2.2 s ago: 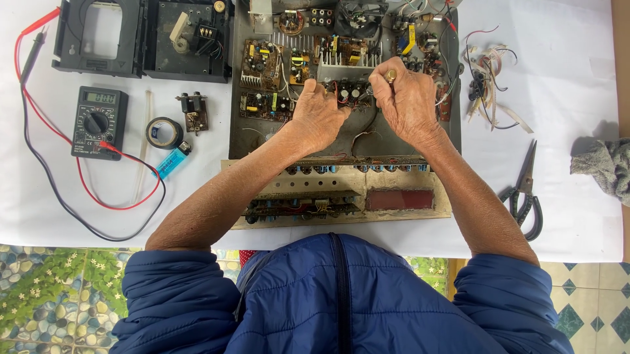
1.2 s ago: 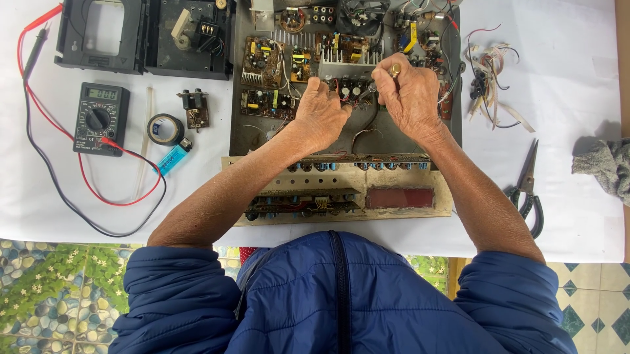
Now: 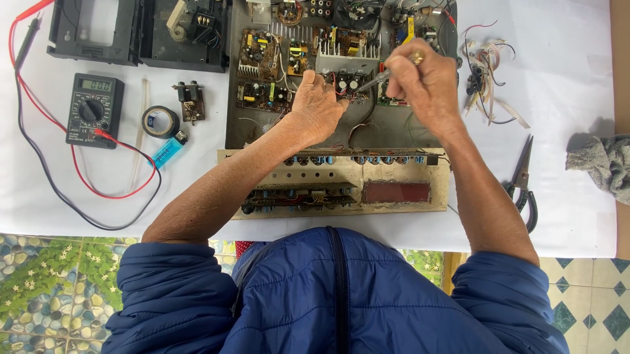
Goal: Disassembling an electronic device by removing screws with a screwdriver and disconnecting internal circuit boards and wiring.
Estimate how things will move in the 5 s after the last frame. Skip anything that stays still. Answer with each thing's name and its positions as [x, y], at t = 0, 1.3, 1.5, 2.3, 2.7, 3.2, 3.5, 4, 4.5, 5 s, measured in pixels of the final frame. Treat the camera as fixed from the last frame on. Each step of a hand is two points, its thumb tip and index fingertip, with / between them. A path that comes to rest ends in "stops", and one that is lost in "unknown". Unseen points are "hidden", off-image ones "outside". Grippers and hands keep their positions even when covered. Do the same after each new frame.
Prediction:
clear-handled screwdriver: [386, 74] [413, 134] [413, 128] [382, 125] [376, 136] [383, 141] [396, 135] [414, 134] [457, 105] [446, 97]
left hand: [330, 119]/[339, 106] [356, 105]/[360, 109] [350, 103]/[357, 104] [332, 122]/[335, 127] [329, 144]/[328, 150] [333, 144]/[338, 150] [334, 141]/[335, 149] [358, 162]/[347, 152] [358, 162]/[337, 162] [332, 161]/[334, 149]
right hand: [407, 58]/[394, 67] [419, 142]/[421, 133] [433, 136]/[428, 128] [388, 124]/[386, 120] [391, 126]/[384, 124] [390, 133]/[387, 134] [413, 127]/[404, 128] [442, 128]/[431, 128] [472, 98]/[469, 101] [461, 91]/[459, 91]

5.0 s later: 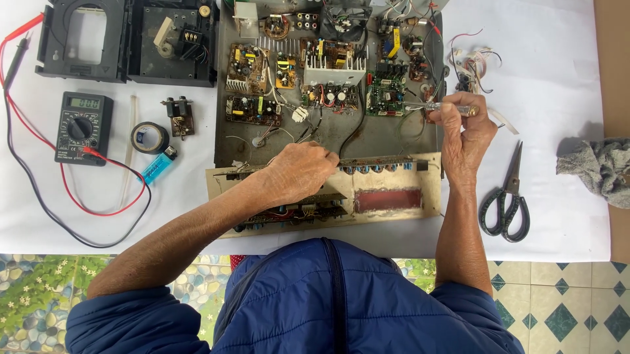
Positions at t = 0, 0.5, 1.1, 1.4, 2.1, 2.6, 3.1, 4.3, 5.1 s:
clear-handled screwdriver: [433, 106] [415, 97] [415, 103] [411, 104] [417, 104] [426, 99] [428, 100] [394, 93] [395, 91]
left hand: [324, 171]/[325, 159] [321, 161]/[324, 154] [320, 163]/[321, 160] [320, 160]/[318, 163] [324, 164]/[326, 157] [334, 166]/[329, 152] [338, 170]/[331, 150] [333, 181]/[326, 150] [331, 180]/[325, 154]
right hand: [447, 100]/[445, 100] [416, 93]/[419, 92] [424, 95]/[423, 97] [418, 96]/[417, 95] [425, 95]/[423, 96] [441, 92]/[437, 94] [444, 91]/[440, 94] [389, 101]/[393, 94] [391, 98]/[391, 94]

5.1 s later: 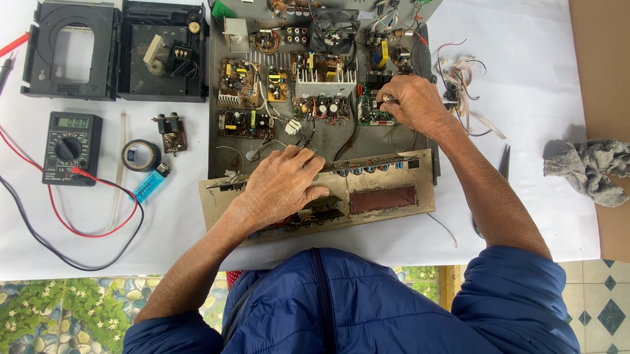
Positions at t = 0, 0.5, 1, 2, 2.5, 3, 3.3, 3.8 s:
clear-handled screwdriver: [385, 99] [383, 99] [381, 98] [380, 100] [378, 114] [382, 115] [386, 115] [383, 81]
right hand: [381, 106]/[381, 102] [379, 107]/[380, 102] [377, 109]/[380, 100] [370, 114]/[375, 104] [373, 125]/[377, 112] [382, 123]/[381, 113] [385, 124]/[381, 110] [374, 87]/[375, 67]

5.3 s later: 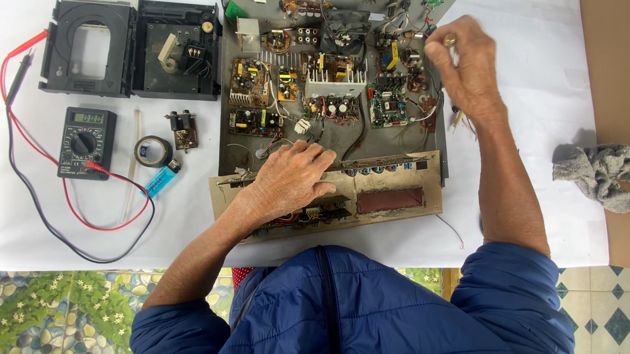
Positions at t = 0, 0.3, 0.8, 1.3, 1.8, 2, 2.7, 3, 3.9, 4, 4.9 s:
clear-handled screwdriver: [436, 41] [443, 33] [446, 42] [460, 45] [461, 54] [448, 69] [503, 70] [452, 73] [443, 19] [440, 17] [438, 20]
left hand: [333, 189]/[326, 161] [330, 191]/[326, 159] [326, 193]/[324, 164] [324, 190]/[320, 162] [327, 192]/[321, 156] [323, 191]/[317, 157] [322, 192]/[318, 160] [323, 192]/[317, 160] [315, 191]/[313, 166] [314, 191]/[313, 165] [319, 193]/[318, 168]
right hand: [436, 40]/[438, 41] [455, 18]/[452, 23] [444, 26]/[443, 37] [481, 20]/[480, 33] [438, 61]/[445, 64] [435, 74]/[438, 75] [451, 73]/[446, 76] [438, 76]/[437, 72] [425, 23]/[437, 26] [424, 24]/[432, 28] [428, 24]/[434, 32]

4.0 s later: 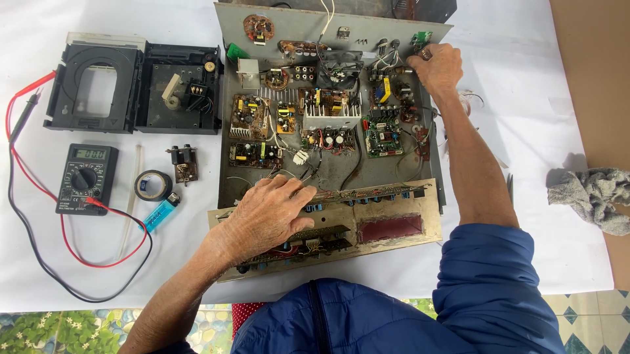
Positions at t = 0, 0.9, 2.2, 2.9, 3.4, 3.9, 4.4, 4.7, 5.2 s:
clear-handled screwdriver: [425, 53] [423, 56] [428, 54] [429, 55] [433, 54] [433, 62] [440, 68] [442, 72] [445, 69]
red and black wire: [415, 72] [415, 65] [414, 66] [420, 60] [421, 65] [427, 66] [432, 69] stops
left hand: [311, 222]/[309, 196] [315, 224]/[314, 199] [323, 218]/[318, 193] [390, 127]/[375, 111] [393, 106]/[382, 92] [379, 98]/[369, 89] [370, 98]/[366, 89] [370, 99]/[365, 90] [367, 97]/[356, 93]
right hand: [410, 60]/[419, 63] [414, 60]/[420, 67] [402, 63]/[410, 63] [415, 69]/[422, 65] [412, 62]/[414, 61] [408, 82]/[414, 66] [421, 83]/[422, 71] [421, 88]/[423, 76] [425, 74]/[425, 77]

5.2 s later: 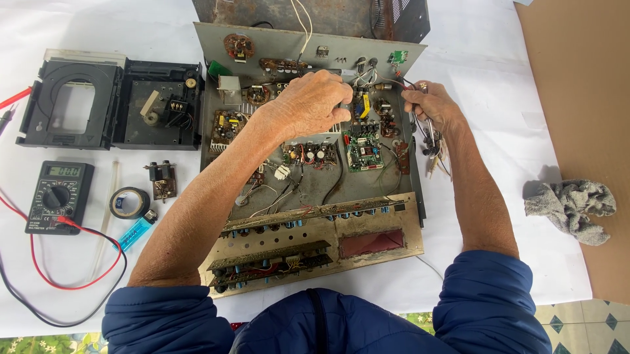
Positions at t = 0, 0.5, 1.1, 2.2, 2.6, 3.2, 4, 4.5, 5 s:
clear-handled screwdriver: [423, 88] [433, 93] [439, 91] [434, 91] [421, 92] [420, 102] [430, 97] [439, 109] [426, 116]
red and black wire: [408, 92] [411, 95] [412, 93] [411, 93] [408, 95] [408, 98] [399, 96] [403, 98] [411, 109]
left hand: [346, 116]/[336, 111] [344, 117]/[335, 113] [358, 120]/[346, 117] [360, 126]/[357, 120] [360, 127]/[351, 122] [356, 122]/[351, 117] [377, 109]/[386, 94] [375, 111]/[384, 99] [388, 118]/[391, 112]
right hand: [404, 92]/[405, 95] [408, 102]/[409, 95] [417, 95]/[410, 93] [409, 94]/[413, 93] [412, 99]/[410, 96] [417, 109]/[416, 101] [403, 94]/[403, 100] [415, 107]/[411, 101] [417, 122]/[415, 114]

